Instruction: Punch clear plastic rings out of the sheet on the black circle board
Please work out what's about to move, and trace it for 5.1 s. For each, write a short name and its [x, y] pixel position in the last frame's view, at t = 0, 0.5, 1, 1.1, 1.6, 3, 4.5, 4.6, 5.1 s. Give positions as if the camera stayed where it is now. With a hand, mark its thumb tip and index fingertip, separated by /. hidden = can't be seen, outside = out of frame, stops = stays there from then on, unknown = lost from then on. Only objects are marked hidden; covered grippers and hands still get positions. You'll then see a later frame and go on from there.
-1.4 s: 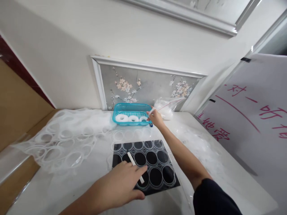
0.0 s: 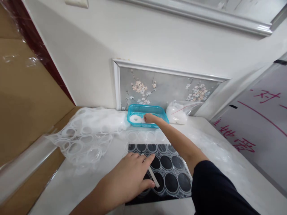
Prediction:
bunch of whitish plastic rings: hidden [145, 120] [144, 119] [144, 119] [144, 119] [148, 121] [166, 112] [167, 114] [173, 116]
left hand: [153, 184]/[155, 156] [151, 171]/[151, 150] [149, 140]/[150, 135] [146, 130]/[148, 127] [144, 116]/[143, 114] [142, 118]/[143, 117] [146, 118]/[145, 115] stops

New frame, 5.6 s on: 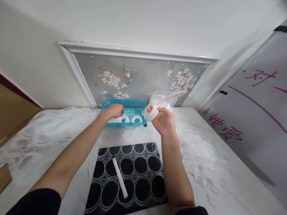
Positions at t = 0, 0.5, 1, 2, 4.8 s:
bunch of whitish plastic rings: [151, 113] [152, 112] [151, 112] [133, 117] [144, 160]
left hand: [125, 115]/[124, 112] [127, 118]/[127, 113] [130, 114]/[129, 110] [135, 124]/[135, 123] [113, 160]/[116, 158]
right hand: [157, 109]/[157, 106] [158, 107]/[158, 106] [157, 105]/[155, 105] [146, 115]/[139, 114] [134, 155]/[144, 136]

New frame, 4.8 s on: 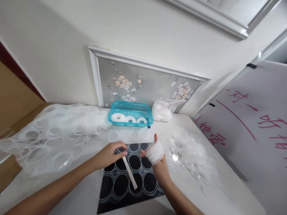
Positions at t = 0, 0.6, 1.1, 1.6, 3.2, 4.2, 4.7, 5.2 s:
white-handled craft knife: [130, 172] [130, 172] [130, 172] [130, 172] [130, 172] [130, 172] [134, 176] [141, 187]
bunch of whitish plastic rings: [155, 153] [184, 153] [173, 168] [155, 162] [131, 120] stops
clear plastic sheet with pre-cut rings: [130, 164] [130, 164] [130, 164] [130, 164] [130, 164] [130, 164] [136, 170] [135, 186]
single thin clear plastic ring: hidden [163, 130] [173, 156] hidden hidden hidden hidden hidden
left hand: [127, 152]/[128, 151] [169, 132]/[167, 128] [164, 158]/[170, 161] [127, 187]/[133, 190] [95, 183]/[98, 186] [110, 199]/[107, 198] outside outside
right hand: [148, 147]/[153, 134] [183, 145]/[182, 139] [165, 160]/[164, 143] [147, 155]/[151, 133] [129, 123]/[130, 120] [139, 172]/[136, 169] [139, 185]/[141, 190] [147, 200]/[153, 209]

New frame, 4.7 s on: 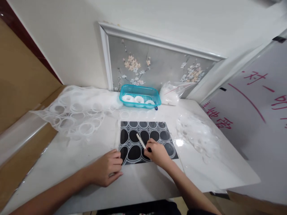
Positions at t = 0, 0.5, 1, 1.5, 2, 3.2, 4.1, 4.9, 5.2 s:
white-handled craft knife: [142, 143] [148, 150] [146, 143] [179, 143] [187, 153] [159, 121] [139, 143] stops
clear plastic sheet with pre-cut rings: [144, 139] [144, 148] [141, 149] [145, 149] [148, 147] [146, 147] [145, 149] stops
left hand: [122, 171]/[116, 177] [123, 189]/[113, 191] [123, 160]/[126, 153] [124, 144]/[127, 138] [131, 134]/[128, 133] [126, 127]/[125, 121] [125, 154]/[125, 136] stops
right hand: [146, 150]/[148, 154] [154, 160]/[159, 165] [145, 149]/[143, 137] [168, 142]/[176, 142] [181, 155]/[182, 159] [161, 114]/[152, 120] [134, 141]/[134, 146] [133, 141]/[135, 148] [133, 142]/[135, 149]

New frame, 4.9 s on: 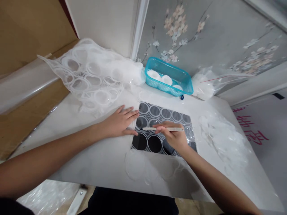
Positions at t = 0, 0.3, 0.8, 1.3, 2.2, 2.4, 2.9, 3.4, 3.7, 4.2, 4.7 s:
white-handled craft knife: [162, 129] [162, 129] [163, 130] [162, 129] [155, 153] [201, 103] [176, 130] [172, 129] [173, 130] [177, 127] [178, 129]
pile of punched-out plastic sheets: [93, 73] [93, 73] [93, 73] [93, 73] [93, 73] [93, 73] [93, 73] [103, 63] [113, 68] [105, 64] [105, 64]
left hand: [138, 134]/[140, 115] [138, 135]/[139, 115] [138, 135]/[140, 115] [138, 135]/[140, 115] [140, 135]/[141, 114] [138, 137]/[141, 114] [125, 125]/[131, 109] [106, 39]/[101, 32] [127, 51]/[123, 40] [155, 137]/[153, 114] unknown
right hand: [157, 124]/[155, 133] [156, 125]/[155, 134] [157, 126]/[154, 134] [157, 125]/[155, 134] [145, 133]/[139, 133] [174, 104]/[168, 103] [160, 128]/[156, 128] [159, 128]/[154, 127] [160, 128]/[155, 127] [162, 128]/[156, 128] [162, 129]/[156, 129]

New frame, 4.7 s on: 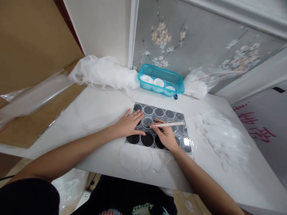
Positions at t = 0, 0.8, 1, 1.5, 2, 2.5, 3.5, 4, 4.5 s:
white-handled craft knife: [167, 125] [154, 140] [180, 110] [212, 150] [202, 156] [202, 155] [201, 154] [202, 155] [199, 156]
clear plastic sheet with pre-cut rings: [155, 133] [155, 133] [154, 126] [159, 129] stops
right hand: [152, 125]/[149, 126] [151, 126]/[146, 126] [165, 110]/[160, 110] [187, 142]/[182, 144] [183, 147]/[179, 151] [182, 147]/[178, 143] [182, 147]/[178, 148] [182, 148]/[177, 144] [183, 147]/[176, 142]

